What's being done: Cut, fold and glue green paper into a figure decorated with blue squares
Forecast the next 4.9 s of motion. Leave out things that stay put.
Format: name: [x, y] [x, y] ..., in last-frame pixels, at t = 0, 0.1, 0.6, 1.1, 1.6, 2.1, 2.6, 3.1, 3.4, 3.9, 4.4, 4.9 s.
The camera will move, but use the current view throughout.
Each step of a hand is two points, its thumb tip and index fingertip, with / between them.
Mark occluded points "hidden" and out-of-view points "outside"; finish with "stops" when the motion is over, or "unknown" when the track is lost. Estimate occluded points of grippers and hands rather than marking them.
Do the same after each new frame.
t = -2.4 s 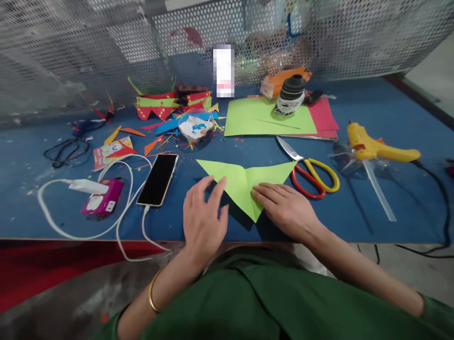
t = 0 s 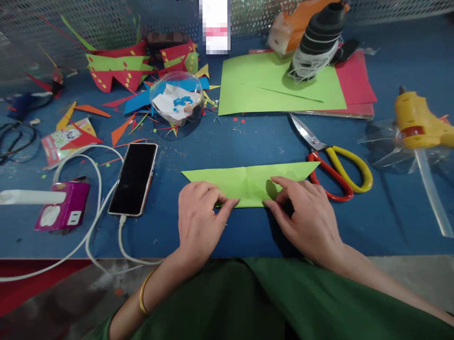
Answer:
left hand: [236, 197]/[225, 208] [237, 198]/[225, 207] [235, 197]/[223, 207] [235, 198]/[221, 206] [247, 222]/[253, 203] [267, 243]/[257, 206] [246, 219]/[237, 196] [230, 206]/[231, 209] [232, 209]/[236, 212] [233, 205]/[229, 211] [232, 202]/[224, 212] [234, 203]/[228, 204]
right hand: [269, 198]/[270, 184] [269, 199]/[269, 183] [268, 198]/[269, 183] [269, 198]/[270, 179] [269, 199]/[270, 179] [269, 198]/[272, 180] [269, 197]/[271, 183] [269, 202]/[272, 206] [267, 207]/[264, 209] [263, 204]/[271, 211] [262, 200]/[276, 209] [262, 200]/[277, 209]

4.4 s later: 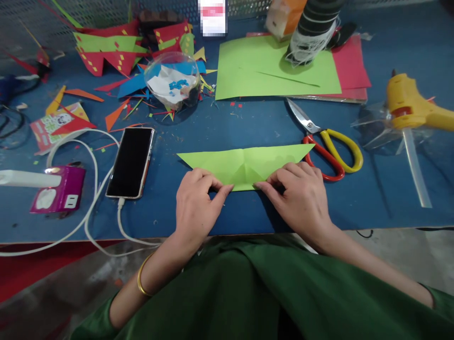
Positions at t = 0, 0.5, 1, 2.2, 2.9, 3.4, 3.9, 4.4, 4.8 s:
folded green paper triangle: [245, 167] [244, 168] [246, 168] [245, 169] [242, 169] [225, 123] [223, 87] [226, 88] [242, 94]
red and yellow scissors: [324, 142] [324, 142] [324, 142] [324, 142] [324, 142] [306, 132] [309, 144] [296, 124] [305, 124]
left hand: [229, 184]/[221, 193] [231, 183]/[225, 185] [251, 213]/[251, 189] [250, 214]/[251, 186] [225, 204]/[236, 212] [232, 135]/[231, 132] [225, 102]/[216, 100] [230, 103]/[219, 102] [250, 113]/[240, 115]
right hand: [258, 181]/[271, 190] [258, 181]/[272, 189] [280, 184]/[280, 169] [257, 216]/[259, 188] [273, 188]/[267, 188] [315, 150]/[313, 130] [311, 153]/[317, 129] [273, 105]/[281, 110] [271, 110]/[288, 121]

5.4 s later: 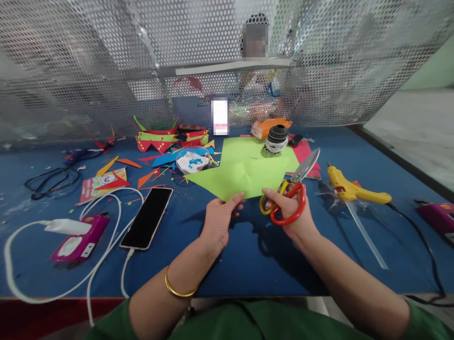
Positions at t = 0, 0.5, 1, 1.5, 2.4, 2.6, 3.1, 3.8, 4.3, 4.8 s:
folded green paper triangle: [243, 177] [241, 179] [245, 174] [246, 177] [215, 167] [204, 165] [200, 170] [216, 177] stops
red and yellow scissors: [289, 192] [285, 195] [290, 192] [290, 192] [276, 208] [269, 215] [266, 220] [264, 218] stops
left hand: [247, 192]/[241, 197] [251, 196]/[245, 196] [244, 191]/[238, 195] [243, 189]/[238, 190] [223, 179]/[218, 179] [215, 176]/[210, 176] [213, 178]/[208, 176] [229, 184]/[226, 185] stops
right hand: [261, 187]/[275, 193] [258, 190]/[269, 195] [263, 187]/[277, 193] [264, 187]/[278, 194] [263, 219]/[256, 197] [256, 228]/[251, 206] [254, 233]/[251, 221] [251, 226]/[248, 219] stops

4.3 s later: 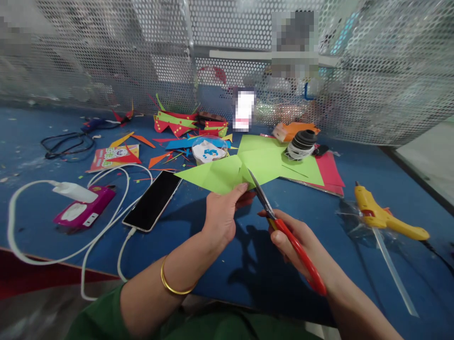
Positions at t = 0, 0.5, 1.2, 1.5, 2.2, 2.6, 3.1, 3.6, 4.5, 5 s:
folded green paper triangle: [238, 171] [239, 171] [240, 171] [243, 169] [258, 156] [239, 180] [240, 184] [246, 185] [242, 192] [237, 197]
red and yellow scissors: [279, 225] [278, 224] [276, 224] [276, 225] [287, 210] [295, 219] [296, 223] [298, 226] stops
left hand: [252, 182]/[246, 181] [254, 183]/[247, 181] [254, 183]/[248, 182] [253, 184]/[248, 182] [268, 186]/[262, 199] [240, 172]/[235, 164] [245, 186]/[243, 185] [244, 188]/[242, 187] [245, 190]/[242, 189] [246, 189]/[239, 186]
right hand: [268, 230]/[261, 222] [267, 231]/[259, 220] [264, 231]/[258, 224] [262, 229]/[258, 223] [269, 215]/[271, 207] [286, 234]/[279, 223] [285, 239]/[281, 225] [292, 260]/[281, 226] [293, 245]/[275, 232] [289, 243]/[274, 231]

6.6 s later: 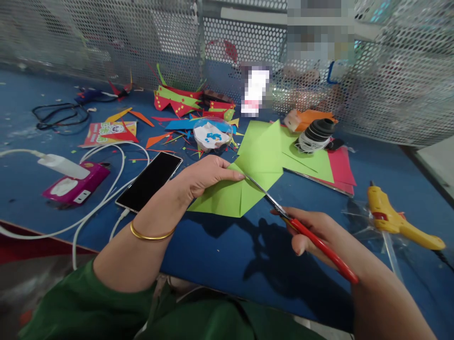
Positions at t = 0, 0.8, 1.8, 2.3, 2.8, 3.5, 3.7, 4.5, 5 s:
right hand: [282, 241]/[271, 224] [278, 238]/[274, 227] [277, 239]/[280, 232] [279, 241]/[277, 224] [277, 239]/[277, 229] [278, 237]/[275, 227] [279, 239]/[276, 226] [276, 237]/[277, 227] [278, 239]/[273, 222]

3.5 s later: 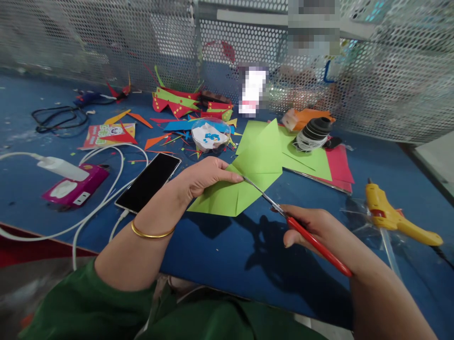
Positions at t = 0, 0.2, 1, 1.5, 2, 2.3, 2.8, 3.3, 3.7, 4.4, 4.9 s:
folded green paper triangle: [243, 179] [242, 179] [243, 180] [243, 179] [235, 169] [228, 180] [238, 190] [247, 206] [243, 220] [248, 219] [249, 217]
red and yellow scissors: [291, 221] [291, 221] [290, 221] [289, 220] [303, 221] [306, 192] [301, 192] [310, 194] stops
left hand: [245, 181]/[243, 180] [246, 181]/[243, 180] [245, 181]/[243, 181] [246, 182]/[244, 181] [235, 171]/[233, 167] [237, 170]/[234, 170] [250, 187]/[245, 185] [258, 213]/[246, 208] [238, 219]/[235, 212] [243, 222]/[245, 223] [245, 217]/[243, 222]
right hand: [275, 235]/[274, 226] [277, 238]/[274, 225] [274, 235]/[275, 225] [276, 238]/[272, 221] [288, 241]/[285, 204] [301, 194]/[307, 183] [299, 191]/[306, 189] [275, 216]/[264, 210] [267, 229]/[259, 228] [265, 223]/[266, 225] [268, 220]/[268, 226]

